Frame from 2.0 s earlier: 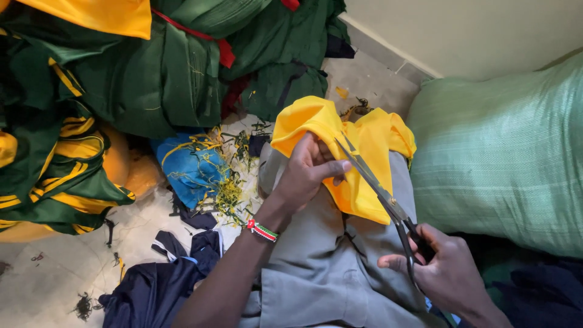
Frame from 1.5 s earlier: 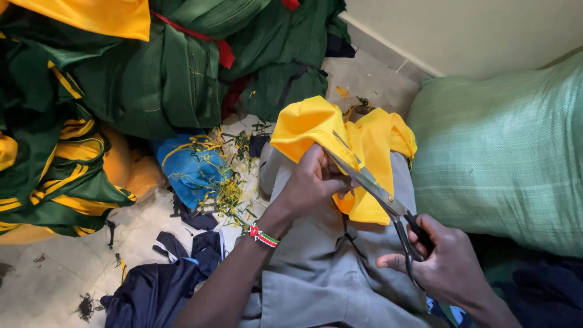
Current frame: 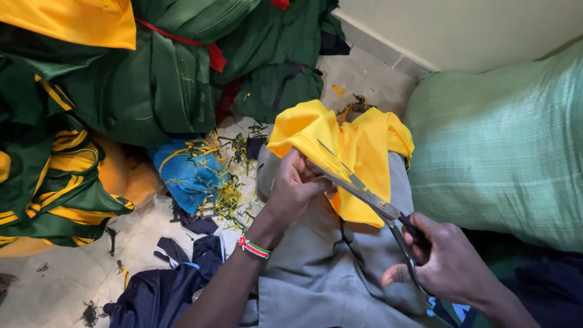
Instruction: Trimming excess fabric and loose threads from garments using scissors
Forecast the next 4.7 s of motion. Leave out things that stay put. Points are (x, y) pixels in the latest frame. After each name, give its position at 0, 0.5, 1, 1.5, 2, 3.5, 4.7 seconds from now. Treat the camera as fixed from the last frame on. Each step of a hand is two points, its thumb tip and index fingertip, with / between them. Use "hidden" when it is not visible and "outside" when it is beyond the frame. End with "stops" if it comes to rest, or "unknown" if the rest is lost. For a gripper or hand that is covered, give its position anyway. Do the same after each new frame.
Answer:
left hand: (332, 183)/(329, 151) (335, 183)/(333, 155) (340, 189)/(335, 161) (332, 184)/(327, 154) (342, 193)/(338, 160) (345, 192)/(339, 165) (334, 190)/(330, 161)
right hand: (383, 289)/(413, 252) (386, 285)/(418, 260) (381, 278)/(415, 255) (384, 279)/(425, 263) (382, 276)/(419, 259) (379, 275)/(413, 255) (375, 282)/(411, 256)

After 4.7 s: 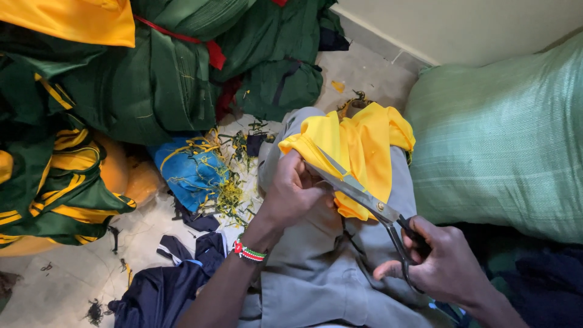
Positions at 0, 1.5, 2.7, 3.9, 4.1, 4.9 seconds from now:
large metal scissors with black handles: (379, 207) (423, 136) (418, 154) (406, 203) (402, 203) (410, 172)
yellow shirt with green sleeves: (353, 150) (372, 155) (328, 153) (336, 149) (336, 149) (320, 134)
left hand: (334, 188)/(329, 159) (362, 198)/(374, 176) (220, 142)/(228, 129) (350, 189)/(342, 174) (351, 190)/(341, 175) (310, 172)/(309, 139)
right hand: (376, 281)/(412, 254) (383, 187)/(408, 186) (401, 214)/(403, 196) (419, 272)/(450, 252) (412, 269)/(447, 251) (432, 238)/(465, 214)

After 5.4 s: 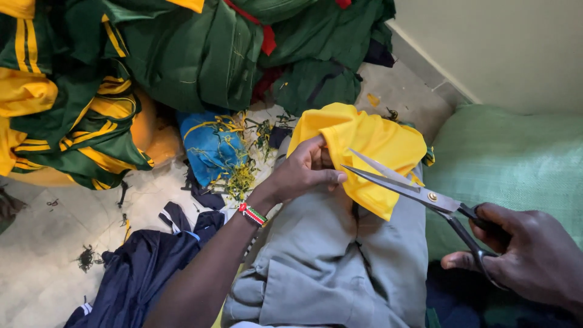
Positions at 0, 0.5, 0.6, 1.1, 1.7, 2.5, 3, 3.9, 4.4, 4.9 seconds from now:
large metal scissors with black handles: (433, 197) (435, 193) (442, 194) (397, 121) (461, 171) (490, 219) (490, 220) (479, 228) (433, 208) (432, 214)
yellow shirt with green sleeves: (363, 146) (359, 135) (360, 136) (345, 130) (373, 140) (370, 151) (372, 153) (372, 144) stops
left hand: (342, 179)/(349, 150) (350, 147)/(351, 148) (344, 144)/(345, 139) (354, 143)/(357, 126) (419, 165)/(422, 157) (395, 171)/(373, 160) (395, 171)/(383, 155) (379, 155)/(379, 122) (386, 167)/(385, 126) (389, 176)/(385, 124)
right hand: (447, 273)/(490, 249) (448, 266)/(490, 251) (453, 265)/(495, 251) (372, 166)/(390, 170) (447, 238)/(458, 230) (501, 303)/(555, 286) (504, 301)/(556, 288) (479, 297)/(516, 293) (420, 262)/(452, 260) (420, 277)/(457, 276)

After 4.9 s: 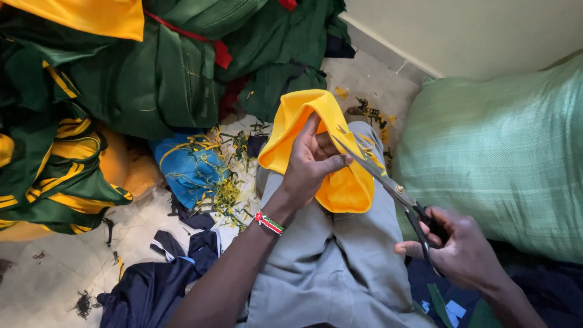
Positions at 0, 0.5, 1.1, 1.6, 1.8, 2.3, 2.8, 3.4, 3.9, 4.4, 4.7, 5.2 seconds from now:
large metal scissors with black handles: (399, 190) (400, 193) (414, 180) (425, 112) (501, 122) (410, 205) (436, 177) (434, 230) (443, 244) (444, 238) (447, 244) (435, 233)
yellow shirt with green sleeves: (326, 132) (327, 132) (328, 134) (341, 150) (356, 145) (332, 172) (328, 161) (329, 160) (334, 162) (337, 158) stops
left hand: (347, 162)/(335, 112) (351, 165)/(337, 113) (354, 168)/(336, 117) (300, 140)/(278, 111) (266, 127)/(273, 114) (252, 147)/(246, 124) (385, 198)/(391, 209) (383, 193)/(376, 170) (386, 198)/(379, 174) (381, 195)/(375, 167) (383, 198)/(377, 171) (382, 200)/(375, 173)
right hand: (398, 253)/(431, 245) (399, 257)/(434, 249) (402, 230)/(420, 235) (407, 168)/(419, 171) (457, 170)/(471, 174) (400, 252)/(410, 250) (412, 228)/(420, 227) (424, 287)/(443, 281) (440, 300)/(473, 298) (443, 294)/(473, 289) (444, 299)/(476, 293) (435, 291)/(463, 282)

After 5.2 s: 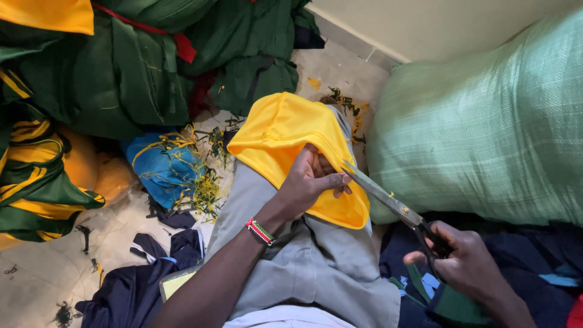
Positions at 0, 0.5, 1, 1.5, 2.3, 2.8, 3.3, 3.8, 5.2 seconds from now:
large metal scissors with black handles: (404, 211) (412, 210) (399, 208) (394, 206) (392, 204) (389, 199) (371, 170) (402, 77) (310, 148)
yellow shirt with green sleeves: (299, 141) (298, 143) (299, 146) (300, 146) (302, 146) (303, 143) (308, 155) (305, 109) (323, 167)
left hand: (344, 180)/(338, 154) (345, 184)/(338, 157) (348, 187)/(341, 162) (347, 188)/(342, 165) (350, 191)/(342, 169) (348, 192)/(340, 168) (336, 208)/(343, 172) (201, 70)/(201, 56) (276, 171)/(277, 166)
right hand: (406, 267)/(433, 256) (410, 264)/(439, 259) (397, 263)/(428, 252) (392, 262)/(421, 251) (391, 260)/(423, 254) (394, 251)/(417, 248) (358, 218)/(376, 219) (390, 122)/(403, 123) (325, 189)/(336, 180)

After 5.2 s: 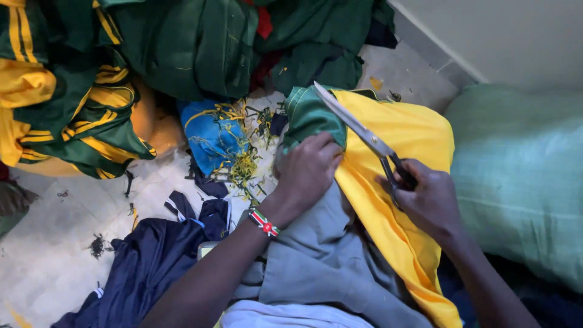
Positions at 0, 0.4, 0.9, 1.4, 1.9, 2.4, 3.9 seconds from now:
large metal scissors with black handles: (375, 142) (413, 185) (415, 187) (413, 188) (409, 186) (411, 174) (419, 162)
yellow shirt with green sleeves: (392, 164) (386, 158) (387, 157) (388, 158) (389, 156) (390, 157) (408, 154)
left hand: (342, 158)/(342, 153) (322, 149)/(327, 146) (324, 155)/(328, 150) (328, 154)/(332, 148) (332, 153)/(334, 149) (299, 149)/(304, 148) (348, 105)/(371, 111)
right hand: (380, 187)/(395, 181) (440, 236)/(461, 226) (457, 242)/(470, 231) (443, 240)/(467, 230) (419, 236)/(463, 233) (414, 224)/(447, 219) (414, 209)/(433, 214)

